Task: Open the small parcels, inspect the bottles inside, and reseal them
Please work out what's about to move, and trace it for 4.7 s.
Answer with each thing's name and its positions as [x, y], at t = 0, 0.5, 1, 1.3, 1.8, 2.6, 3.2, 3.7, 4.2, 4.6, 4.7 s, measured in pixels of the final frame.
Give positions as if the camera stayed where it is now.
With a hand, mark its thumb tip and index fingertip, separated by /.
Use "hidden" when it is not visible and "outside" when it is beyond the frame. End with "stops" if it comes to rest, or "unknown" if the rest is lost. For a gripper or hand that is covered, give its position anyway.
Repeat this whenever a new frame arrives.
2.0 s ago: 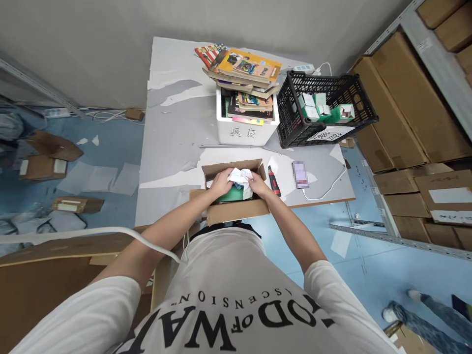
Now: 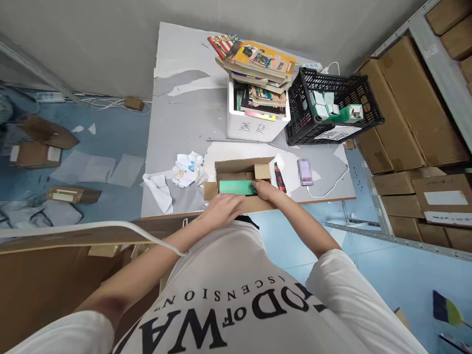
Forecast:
brown cardboard parcel box: [240, 183] [241, 183] [242, 174] [243, 170] [244, 170] [234, 155] [237, 142] stops
green product box: [237, 187] [235, 184] [238, 178] [238, 170] [234, 167] [261, 154] [252, 186] stops
left hand: [236, 212]/[242, 198] [241, 208]/[244, 196] [240, 195]/[243, 190] [241, 190]/[244, 187] [241, 193]/[243, 183] [231, 174]/[232, 172] [229, 162]/[233, 150] [253, 196]/[251, 183] [249, 196]/[255, 189] [251, 201]/[253, 188] [252, 205]/[253, 194]
right hand: [256, 191]/[252, 190] [257, 189]/[249, 182] [257, 184]/[251, 173] [249, 176]/[244, 165] [239, 175]/[238, 155] [268, 169]/[266, 140] [251, 194]/[246, 176] [260, 198]/[260, 183] [265, 201]/[258, 193] [257, 188]/[259, 184] [254, 190]/[258, 183]

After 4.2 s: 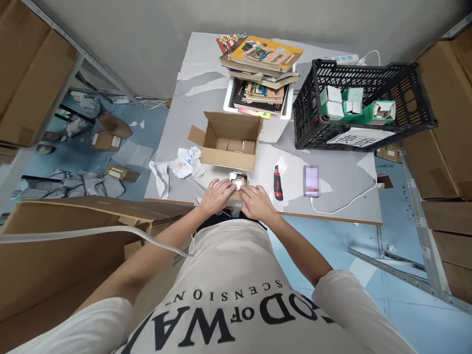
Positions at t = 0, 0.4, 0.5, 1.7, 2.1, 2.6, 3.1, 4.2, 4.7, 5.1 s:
green product box: [237, 188] [236, 187] [235, 187] [235, 188] [235, 188] [240, 188] [238, 187] [210, 182] [210, 182] hidden
cream bottle with pale blue lid: [239, 182] [239, 182] [239, 182] [230, 183] [228, 184] [227, 185] [212, 170] [195, 193] [208, 190] [222, 182]
left hand: [228, 196]/[237, 189] [229, 202]/[233, 188] [229, 206]/[233, 194] [241, 200]/[234, 172] [241, 197]/[236, 174] [241, 196]/[237, 178] [242, 206]/[231, 168] [192, 202]/[218, 199] [196, 194]/[221, 194] [183, 215]/[214, 169]
right hand: [242, 204]/[238, 194] [236, 189]/[242, 186] [232, 190]/[240, 185] [235, 192]/[238, 179] [235, 194]/[237, 180] [235, 191]/[236, 177] [239, 172]/[239, 154] [225, 184]/[218, 152] [236, 187]/[239, 160] [267, 177]/[267, 167]

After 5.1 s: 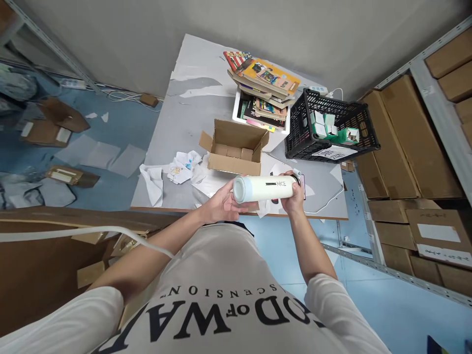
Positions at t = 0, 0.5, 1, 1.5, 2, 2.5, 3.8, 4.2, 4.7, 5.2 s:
cream bottle with pale blue lid: [265, 188] [240, 182] [240, 211] [240, 215] [242, 208] [250, 199] [266, 179] [269, 178] [278, 176] [278, 174]
left hand: [237, 218]/[247, 176] [230, 180]/[231, 169] [248, 206]/[251, 206] [248, 206]/[253, 207] [244, 192]/[251, 205] [240, 202]/[253, 202] [242, 198]/[250, 194] [249, 194]/[258, 196] [256, 196]/[260, 191] [267, 204]/[258, 188]
right hand: [294, 184]/[288, 175] [276, 196]/[267, 183] [270, 194]/[246, 174] [262, 186]/[241, 180] [272, 166]/[244, 157] [270, 171]/[259, 164] [305, 162]/[289, 149] [295, 155]/[291, 147] [312, 161]/[299, 146] [302, 156]/[296, 148]

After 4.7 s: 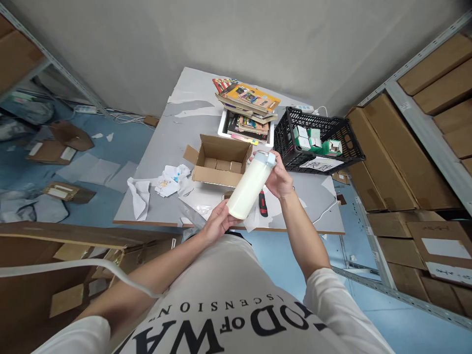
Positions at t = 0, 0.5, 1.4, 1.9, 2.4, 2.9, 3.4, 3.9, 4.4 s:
green product box: hidden [231, 197] [224, 204] [222, 206] [227, 205] [224, 204] [229, 207] [228, 203] [316, 139]
cream bottle with pale blue lid: [251, 185] [253, 183] [255, 194] [236, 203] [227, 204] [229, 203] [230, 203] hidden hidden
left hand: [228, 205]/[237, 201] [240, 214]/[235, 199] [228, 214]/[223, 192] [228, 216]/[227, 193] [228, 215]/[228, 195] [227, 213]/[225, 197] [226, 216]/[228, 201] [227, 211]/[227, 194] [212, 209]/[212, 197]
right hand: [277, 168]/[269, 155] [272, 164]/[270, 157] [270, 195]/[281, 176] [241, 214]/[246, 191] [223, 215]/[221, 196] [232, 215]/[230, 205] [237, 216]/[236, 206] [228, 216]/[225, 200] [335, 136]/[342, 119]

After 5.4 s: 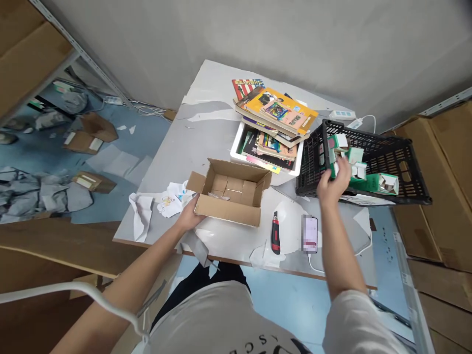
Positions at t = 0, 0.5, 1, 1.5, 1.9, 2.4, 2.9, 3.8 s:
brown cardboard parcel box: [232, 193] [233, 205] [231, 216] [230, 222] [228, 230] [231, 216] [231, 220] [226, 220]
red and black utility knife: [275, 234] [275, 234] [275, 234] [275, 234] [275, 234] hidden hidden [228, 218]
left hand: [208, 214]/[204, 196] [203, 215]/[202, 204] [195, 226]/[202, 215] [197, 242]/[199, 223] [201, 233]/[198, 221] [207, 216]/[204, 211] [209, 217]/[203, 216] [215, 239]/[222, 227]
right hand: [322, 170]/[327, 155] [257, 224]/[256, 218] [261, 244]/[265, 232] [253, 249]/[256, 245] [255, 241]/[258, 246] [257, 225]/[261, 231] [255, 223]/[258, 233] [243, 234]/[231, 217]

